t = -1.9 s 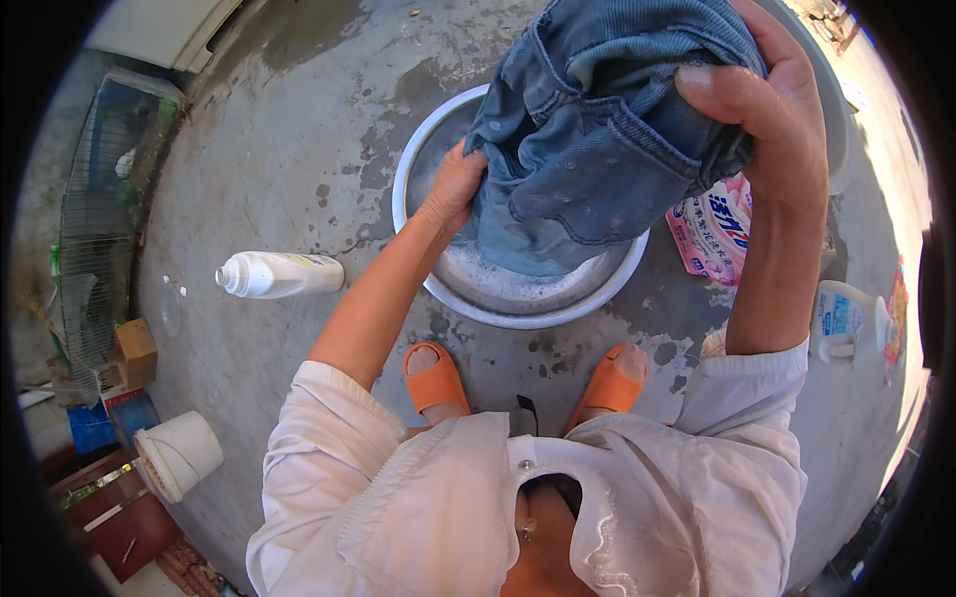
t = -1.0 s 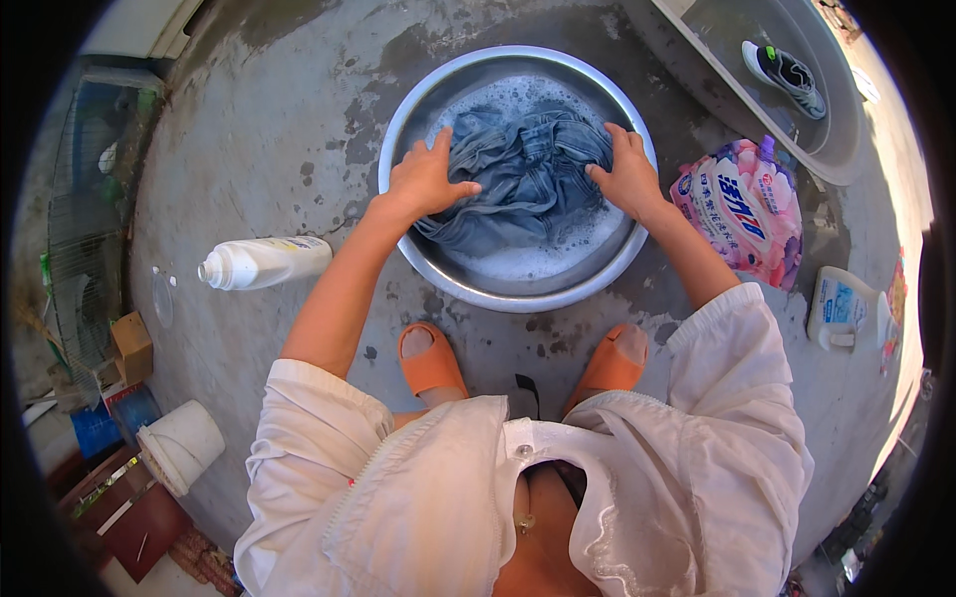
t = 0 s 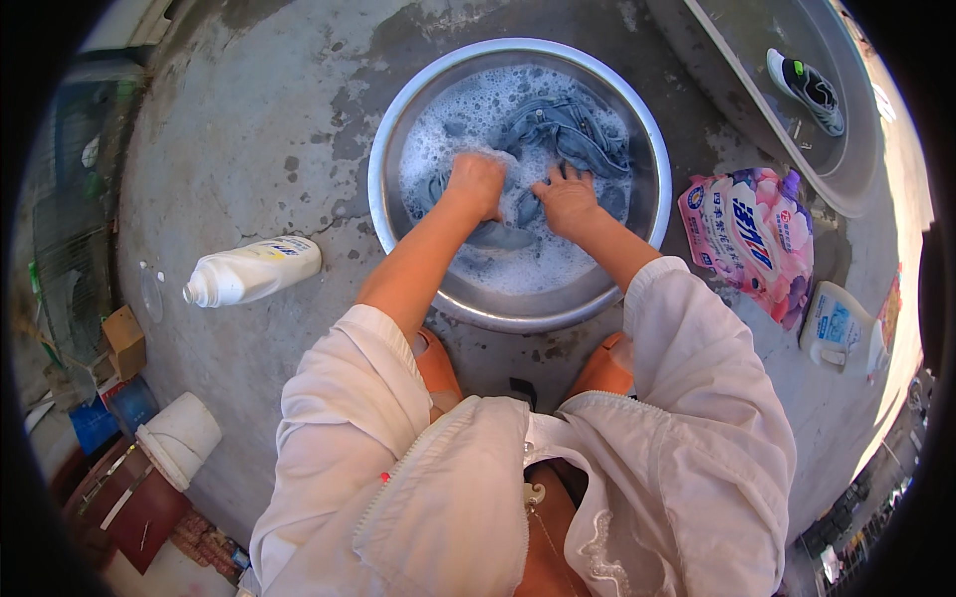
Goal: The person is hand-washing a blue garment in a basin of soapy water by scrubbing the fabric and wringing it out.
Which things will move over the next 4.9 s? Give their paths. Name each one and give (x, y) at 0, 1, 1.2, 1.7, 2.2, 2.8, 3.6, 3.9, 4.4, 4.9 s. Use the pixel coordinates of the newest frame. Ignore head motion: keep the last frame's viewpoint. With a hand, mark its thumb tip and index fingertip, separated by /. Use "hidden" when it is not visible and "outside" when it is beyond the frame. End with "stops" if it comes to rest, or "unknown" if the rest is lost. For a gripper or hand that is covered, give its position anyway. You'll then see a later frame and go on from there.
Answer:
blue denim garment: (538, 157) (493, 173) (495, 181) (477, 177) (499, 158) (538, 162) (523, 172) stops
left hand: (496, 222)/(493, 173) (434, 132)/(438, 112) (434, 159)/(437, 141) (433, 149)/(437, 123) (459, 86)/(482, 98) (533, 108)/(547, 130) (500, 182)/(501, 135) (497, 169)/(496, 137) (482, 161)/(471, 148) (476, 119)/(464, 119)
right hand: (554, 208)/(534, 190) (567, 260)/(577, 228) (560, 221)/(568, 190) (513, 195)/(522, 176) (461, 124)/(491, 144) (594, 86)/(590, 122) (535, 196)/(539, 148) (536, 185)/(544, 148) (543, 161)/(545, 133) (567, 99)/(566, 102)

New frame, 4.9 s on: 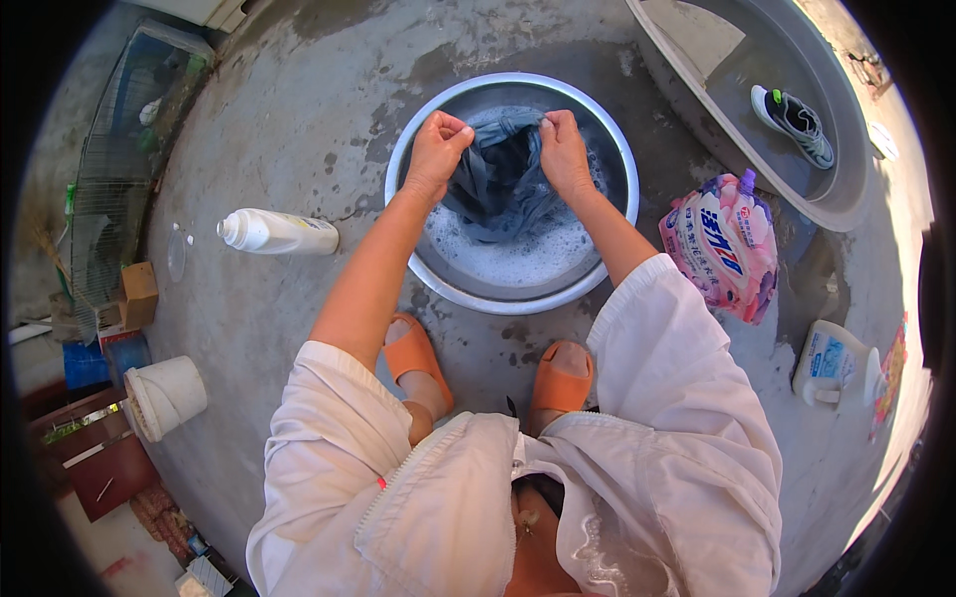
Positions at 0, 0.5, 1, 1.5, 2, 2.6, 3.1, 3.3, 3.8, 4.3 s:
blue denim garment: (502, 175) (523, 163) (517, 171) (508, 179) (502, 182) (518, 195) (519, 179) (517, 178) (519, 190) (511, 177)
left hand: (473, 130)/(465, 130) (467, 110)/(492, 115) (461, 115)/(486, 131) (485, 130)/(512, 147) (478, 192)/(466, 148) (506, 239)/(499, 173) (496, 229)/(497, 174) (495, 222)/(494, 175) (475, 167)/(473, 169) (444, 130)/(451, 136)
right hand: (544, 118)/(546, 123) (446, 140)/(472, 151) (460, 134)/(469, 160) (498, 112)/(507, 139) (515, 140)/(532, 147) (523, 212)/(530, 164) (524, 202)/(531, 158) (529, 199)/(539, 157) (570, 133)/(565, 139) (532, 204)/(543, 184)

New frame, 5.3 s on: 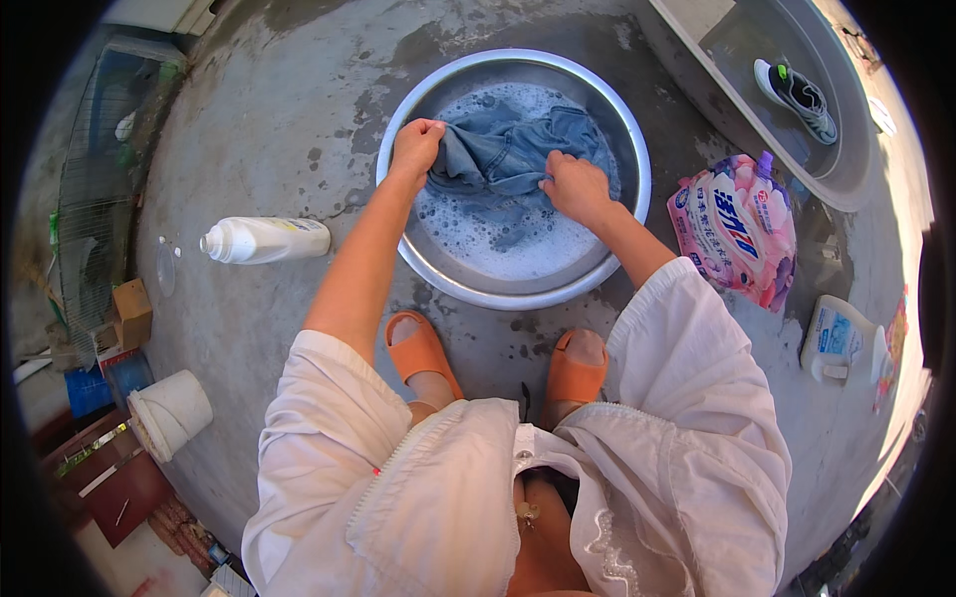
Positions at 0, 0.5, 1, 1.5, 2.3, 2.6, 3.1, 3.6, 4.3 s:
blue denim garment: (512, 157) (510, 157) (518, 159) (512, 154) (519, 157) (516, 157) (530, 148) (516, 144) (518, 159)
left hand: (445, 123)/(448, 129) (445, 125)/(446, 128) (541, 169)/(536, 158) (487, 118)/(499, 128) (490, 111)/(524, 121) (483, 105)/(509, 114) (494, 122)/(522, 140) (506, 128)/(529, 146) (534, 120)/(552, 130)
right hand: (548, 187)/(556, 172) (543, 163)/(554, 154) (522, 95)/(535, 103) (545, 146)/(550, 166) (559, 129)/(536, 142) (566, 115)/(545, 128) (475, 161)/(498, 179) (507, 123)/(516, 138) (566, 92)/(572, 118)

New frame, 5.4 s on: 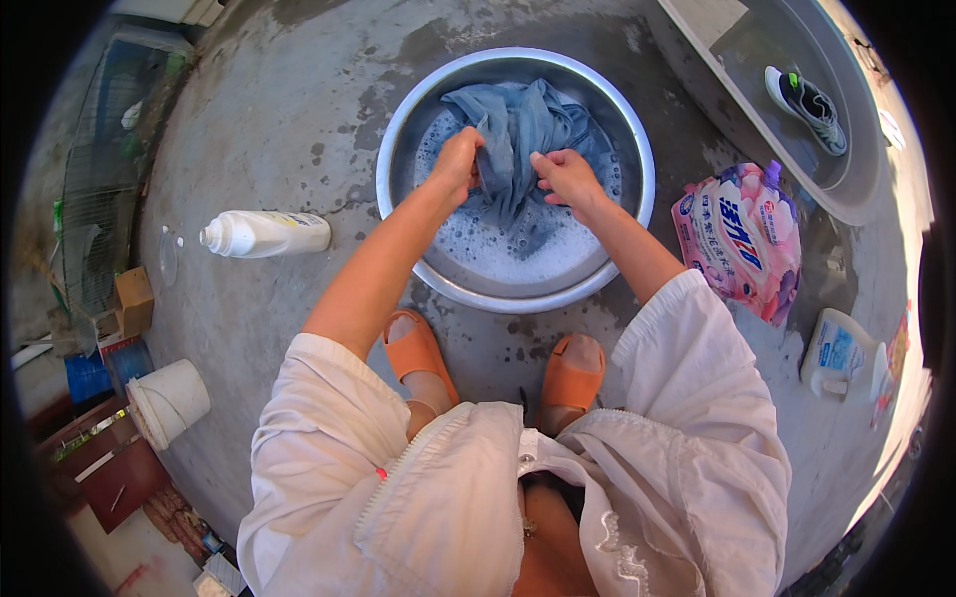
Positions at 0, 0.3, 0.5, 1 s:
left hand: (482, 135)/(494, 141) (500, 125)/(514, 132) (494, 105)/(515, 111) (468, 67)/(499, 77)
right hand: (531, 155)/(541, 164) (532, 153)/(540, 165) (544, 138)/(547, 149) (572, 102)/(549, 107)

